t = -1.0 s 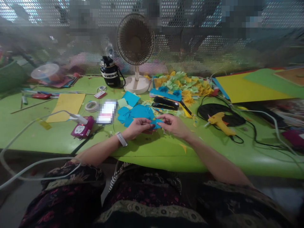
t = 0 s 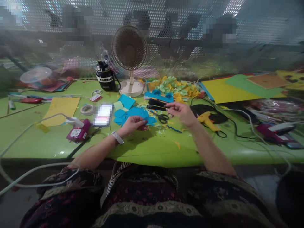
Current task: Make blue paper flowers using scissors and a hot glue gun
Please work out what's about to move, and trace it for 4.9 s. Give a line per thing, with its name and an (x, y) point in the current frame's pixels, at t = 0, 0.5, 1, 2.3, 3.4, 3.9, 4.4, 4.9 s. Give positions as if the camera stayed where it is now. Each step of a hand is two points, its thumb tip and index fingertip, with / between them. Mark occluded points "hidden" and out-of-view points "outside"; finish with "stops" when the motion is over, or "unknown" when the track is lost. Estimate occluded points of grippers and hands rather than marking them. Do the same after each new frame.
folded blue paper flower: (146, 122) (145, 121) (137, 110) (152, 133) (150, 131) stops
black stapler: (157, 105) (158, 104) (166, 100) (165, 134) (161, 135) stops
left hand: (149, 121)/(145, 123) (148, 119)/(143, 121) (137, 106)/(134, 109) (155, 134)/(149, 133) (151, 134)/(150, 132) stops
right hand: (165, 111)/(165, 108) (161, 108)/(161, 102) (166, 104)/(167, 100) (158, 119)/(157, 121) (141, 119)/(144, 119) (141, 120)/(143, 120) (141, 119)/(144, 122) (141, 119)/(144, 122)

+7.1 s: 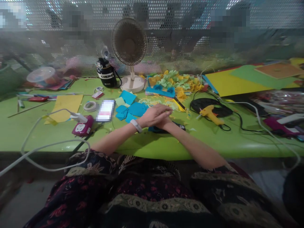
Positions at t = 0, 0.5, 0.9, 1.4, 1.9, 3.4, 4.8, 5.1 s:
folded blue paper flower: (152, 129) (153, 128) (152, 117) (151, 111) (150, 112) (151, 115) (151, 117) (150, 118)
black stapler: (166, 129) (164, 127) (167, 119) (161, 100) stops
left hand: (169, 113)/(172, 113) (154, 131)/(156, 126) (153, 121)/(152, 115) (149, 113)/(150, 107) (149, 113)/(150, 107) (150, 113)/(151, 107) (154, 122)/(153, 112) (154, 122)/(153, 113)
right hand: (147, 115)/(145, 110) (164, 132)/(162, 128) (164, 119)/(160, 116) (158, 99)/(157, 96) (153, 115)/(152, 114) (153, 117)/(152, 118) (153, 118)/(150, 119) (150, 118)/(155, 124)

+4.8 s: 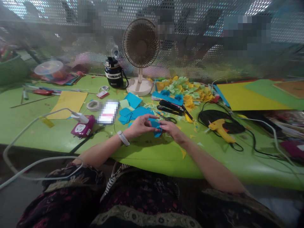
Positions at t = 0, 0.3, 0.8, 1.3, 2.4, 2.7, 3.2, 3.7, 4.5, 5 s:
folded blue paper flower: (155, 125) (155, 125) (156, 122) (157, 121) (156, 121) (156, 122) (156, 122) (155, 120) (154, 117) (157, 121)
left hand: (159, 131)/(158, 120) (158, 132)/(158, 121) (157, 130)/(159, 115) (154, 121)/(157, 117) (156, 122)/(156, 118) (156, 122)/(156, 122) (156, 122)/(157, 122) (153, 119)/(153, 119) (154, 117)/(152, 118) (157, 123)/(157, 123)
right hand: (158, 127)/(154, 127) (155, 126)/(159, 134) (161, 122)/(161, 125) (161, 121)/(162, 124) (161, 123)/(160, 119) (160, 123)/(158, 120) (161, 124)/(156, 120) (157, 127)/(153, 118) (166, 120)/(160, 114) (160, 121)/(162, 112)

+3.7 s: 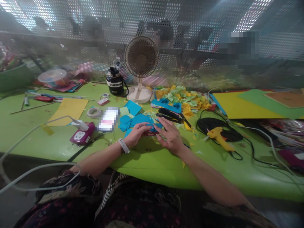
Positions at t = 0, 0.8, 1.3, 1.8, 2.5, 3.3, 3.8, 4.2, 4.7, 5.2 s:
left hand: (153, 127)/(152, 127) (153, 125)/(151, 126) (157, 130)/(156, 130) (153, 126)/(155, 124) (154, 129)/(156, 125) (153, 131)/(155, 131) (153, 126)/(154, 123) (151, 123)/(153, 120) (152, 127)/(154, 122) (153, 127)/(154, 123)
right hand: (157, 135)/(152, 126) (165, 128)/(160, 121) (160, 129)/(162, 119) (163, 124)/(161, 121) (162, 126)/(160, 122) (158, 129)/(155, 127) (161, 125)/(159, 123) (163, 125)/(161, 122) stops

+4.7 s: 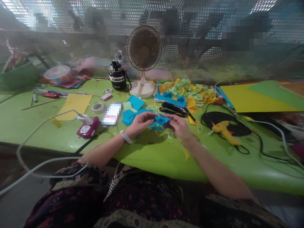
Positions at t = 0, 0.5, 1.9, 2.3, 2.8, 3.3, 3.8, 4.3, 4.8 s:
folded blue paper flower: (161, 121) (158, 122) (159, 124) (159, 124) (158, 125) (158, 125) (159, 125) (158, 127) (158, 124)
left hand: (155, 121)/(157, 116) (156, 121)/(157, 118) (156, 122)/(158, 120) (156, 124)/(157, 122) (156, 123)/(158, 122) (153, 125)/(157, 124) (153, 127)/(152, 130) (155, 129)/(151, 133) (153, 126)/(154, 129)
right hand: (166, 119)/(164, 117) (168, 119)/(164, 117) (166, 123)/(163, 121) (165, 124)/(162, 121) (163, 126)/(158, 122) (162, 125)/(158, 124) (160, 127)/(160, 129) (158, 130)/(159, 133) (161, 127)/(161, 131)

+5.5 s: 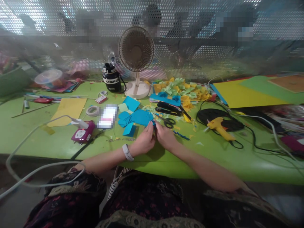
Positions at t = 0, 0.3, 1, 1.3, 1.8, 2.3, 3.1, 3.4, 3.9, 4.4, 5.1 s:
left hand: (152, 138)/(156, 121) (153, 139)/(153, 118) (155, 135)/(157, 117) (152, 119)/(154, 121) (156, 123)/(154, 123) (157, 126)/(157, 120) (158, 131)/(157, 116) (155, 127)/(154, 115) (153, 125)/(155, 116) stops
right hand: (156, 128)/(152, 120) (153, 134)/(150, 116) (160, 120)/(158, 127) (157, 122)/(158, 129) (160, 119)/(161, 128) (157, 122)/(161, 129) (158, 121)/(161, 128) (159, 120)/(162, 127) (158, 122)/(161, 128) stops

